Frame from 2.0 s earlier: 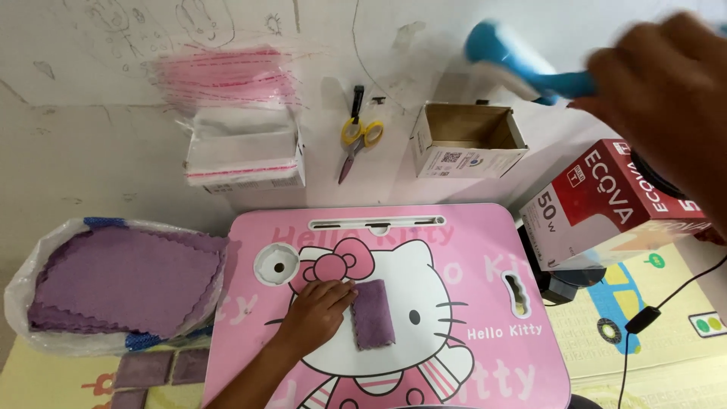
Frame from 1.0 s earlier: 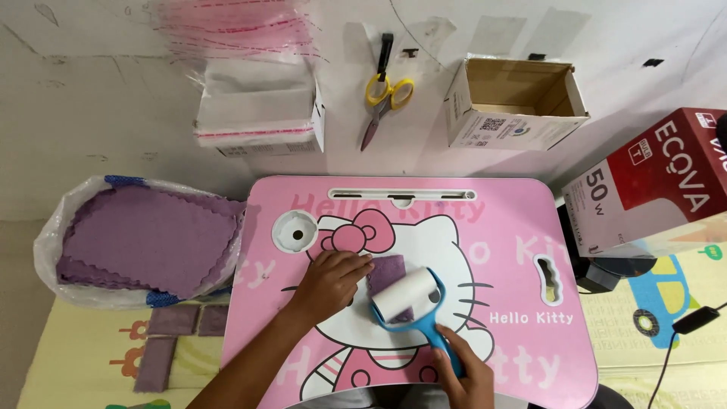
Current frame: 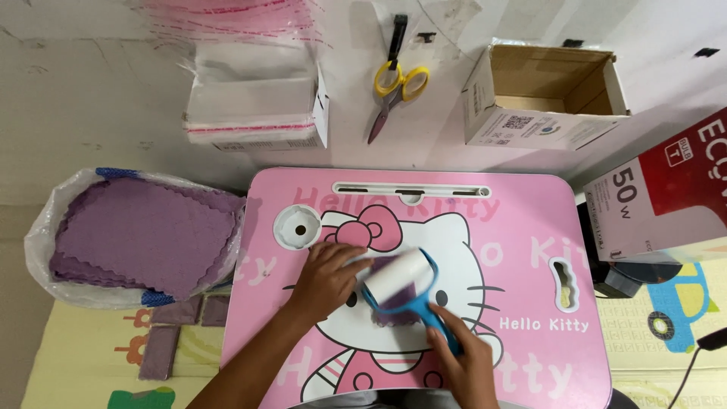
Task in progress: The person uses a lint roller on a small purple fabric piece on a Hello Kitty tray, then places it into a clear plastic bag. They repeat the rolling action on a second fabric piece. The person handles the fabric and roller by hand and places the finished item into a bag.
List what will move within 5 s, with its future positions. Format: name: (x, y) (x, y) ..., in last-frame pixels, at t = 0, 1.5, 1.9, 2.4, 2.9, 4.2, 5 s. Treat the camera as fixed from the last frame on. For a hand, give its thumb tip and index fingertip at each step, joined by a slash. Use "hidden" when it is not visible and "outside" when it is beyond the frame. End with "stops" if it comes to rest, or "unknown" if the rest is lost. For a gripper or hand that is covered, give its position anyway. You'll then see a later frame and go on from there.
blue lint roller: (411, 298) (419, 306) (453, 340) (631, 127) (595, 58) (557, 98) (568, 96)
left hand: (352, 268)/(371, 262) (347, 262)/(377, 259) (352, 267)/(376, 262) (347, 274)/(376, 264) (345, 274)/(375, 267) (388, 277)/(419, 268) (380, 267)/(385, 263)
right hand: (430, 332)/(431, 310) (437, 349)/(437, 320) (483, 389)/(485, 360) outside outside/(668, 58) (624, 90)/(580, 102) (417, 313)/(425, 295)

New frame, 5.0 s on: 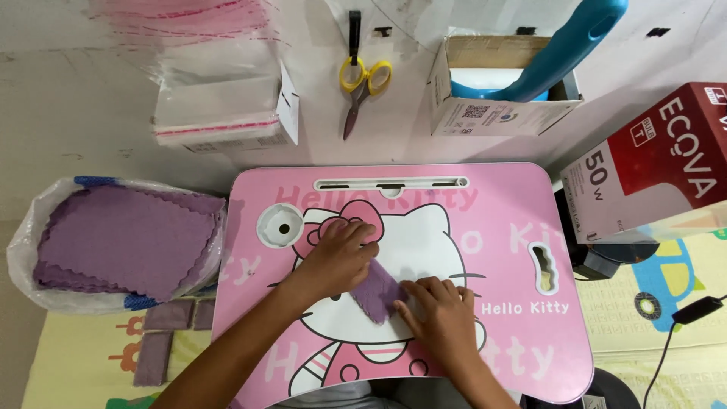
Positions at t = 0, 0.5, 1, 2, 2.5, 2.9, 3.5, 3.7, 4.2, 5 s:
blue lint roller: (525, 82) (525, 82) (525, 82) (507, 84) (600, 9) (575, 211) (402, 306) (390, 287) (416, 329) (417, 327)
small folded purple cloth: (376, 291) (383, 273) (386, 286) (377, 283) (377, 283) (377, 283) (377, 271) (381, 287) (380, 276) (377, 275)
left hand: (361, 260)/(365, 255) (357, 262)/(367, 253) (341, 273)/(351, 281) (356, 294)/(356, 259) (360, 292)/(358, 258) (362, 295)/(359, 261) (345, 278)/(360, 261) (329, 275)/(356, 259) (329, 275)/(356, 261) (319, 276)/(355, 260)
right hand: (397, 303)/(404, 284) (403, 290)/(405, 282) (390, 324)/(391, 327) (546, 57)/(549, 64) outside/(721, 14) (634, 303)/(641, 241) (429, 342)/(420, 319) (410, 321)/(404, 297) (437, 363)/(432, 342) (435, 365)/(430, 342)

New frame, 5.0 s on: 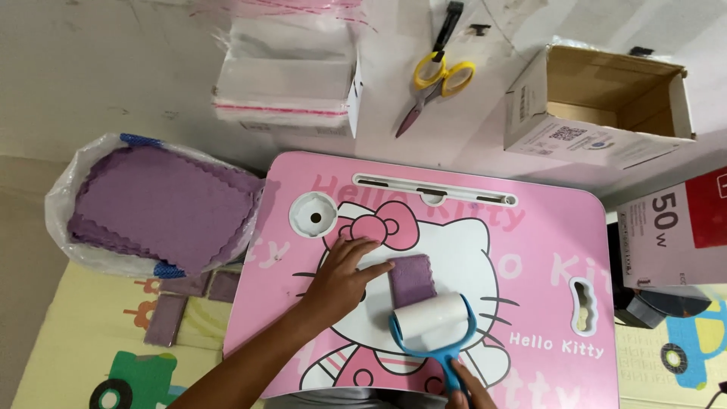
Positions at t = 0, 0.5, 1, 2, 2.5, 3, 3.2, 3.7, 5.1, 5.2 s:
blue lint roller: (437, 341) (426, 288) (417, 273) (442, 290) (435, 328) (441, 342) (446, 350) (426, 303) (683, 50) (664, 51)
left hand: (350, 273)/(391, 264) (350, 271)/(388, 261) (364, 269)/(382, 266) (367, 276)/(397, 262) (378, 279)/(398, 265) (355, 274)/(398, 264) stops
right hand: (457, 388)/(453, 361) (450, 325)/(443, 298) (452, 287)/(428, 272) (475, 317)/(460, 295) (459, 370)/(455, 344) (459, 385)/(459, 359) (463, 393)/(464, 369) (443, 348)/(443, 322) outside outside

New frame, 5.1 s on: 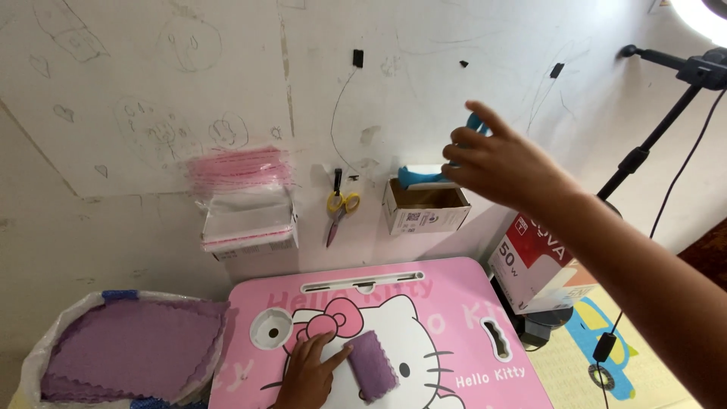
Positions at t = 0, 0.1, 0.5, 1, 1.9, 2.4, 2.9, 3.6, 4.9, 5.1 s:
blue lint roller: (441, 170) (435, 172) (425, 196) (430, 198) (444, 198) stops
clear plastic bag: hidden hidden hidden hidden (263, 220) (257, 200) (256, 194) (273, 205) (358, 359) (364, 357)
left hand: (323, 369)/(352, 345) (323, 369)/(351, 345) (325, 367)/(352, 345) (305, 310)/(304, 295) (263, 232)/(263, 221) (250, 195)/(252, 181) (235, 167)/(240, 176) (285, 211)/(283, 213) (341, 352)/(342, 359) (338, 348)/(341, 352)
right hand: (471, 164)/(456, 170) (462, 161)/(461, 175) (451, 178)/(452, 198) (447, 205)/(417, 206) (403, 346)/(393, 342) unknown

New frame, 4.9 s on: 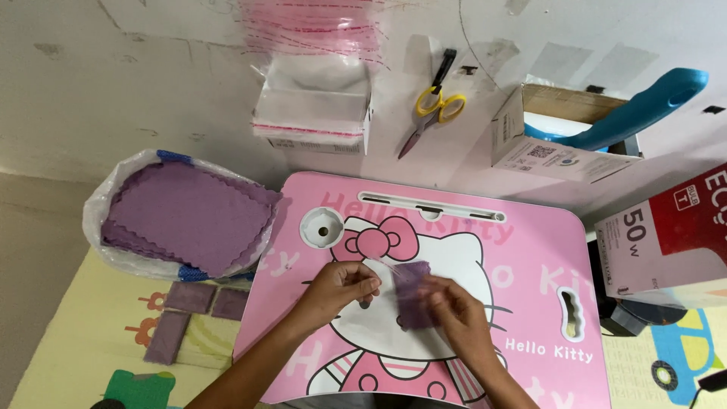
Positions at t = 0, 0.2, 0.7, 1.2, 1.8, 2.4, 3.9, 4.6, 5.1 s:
small folded purple cloth: (415, 294) (415, 294) (418, 297) (481, 275) (464, 282) (449, 291) (439, 293) (425, 290) (430, 269)
clear plastic bag: (395, 293) (403, 293) (397, 292) (404, 297) (422, 309) (423, 311) (423, 308) (409, 297) (414, 262)
left hand: (379, 282)/(379, 288) (377, 276)/(379, 279) (370, 272)/(375, 270) (388, 275)/(386, 274) (421, 288)/(421, 283) (425, 282)/(430, 278) (423, 280)/(427, 271) (419, 262)/(423, 256) (383, 222)/(380, 210)
right hand: (432, 295)/(423, 278) (440, 273)/(437, 253) (422, 292)/(425, 265) (488, 280)/(510, 256) (472, 285)/(478, 271) (458, 283)/(458, 273) (441, 284)/(436, 269) (431, 291)/(430, 266) (451, 278)/(447, 260)

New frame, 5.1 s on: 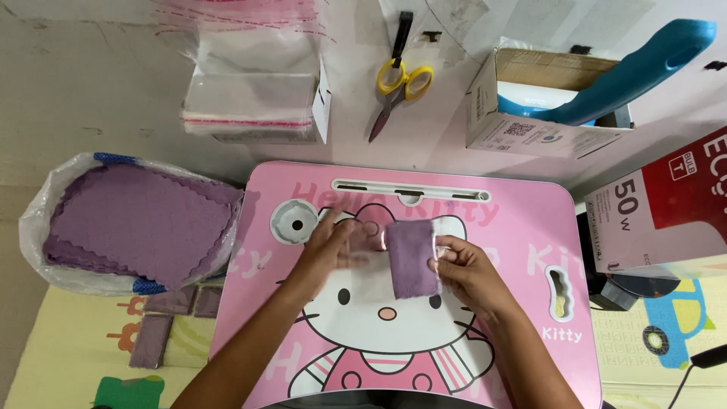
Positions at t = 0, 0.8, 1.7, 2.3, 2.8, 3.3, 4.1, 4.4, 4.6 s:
small folded purple cloth: (412, 259) (398, 269) (373, 244) (400, 269) (400, 268) (401, 272) (401, 264) (392, 254) (391, 252)
clear plastic bag: (393, 254) (405, 267) (395, 234) (402, 249) (400, 255) (401, 264) (402, 262) (393, 251) (391, 250)
left hand: (354, 217)/(353, 201) (383, 274)/(378, 241) (374, 250)/(360, 225) (375, 254)/(386, 246) (372, 243)/(390, 237) (367, 250)/(378, 243) (368, 264)/(367, 252) (365, 257)/(362, 221) (364, 255)/(359, 213)
right hand: (435, 266)/(429, 248) (412, 278)/(416, 259) (471, 231)/(425, 221) (434, 248)/(420, 243) (430, 250)/(420, 241) (436, 254)/(428, 246) (448, 253)/(434, 229) (424, 265)/(421, 238) (422, 268)/(417, 243)

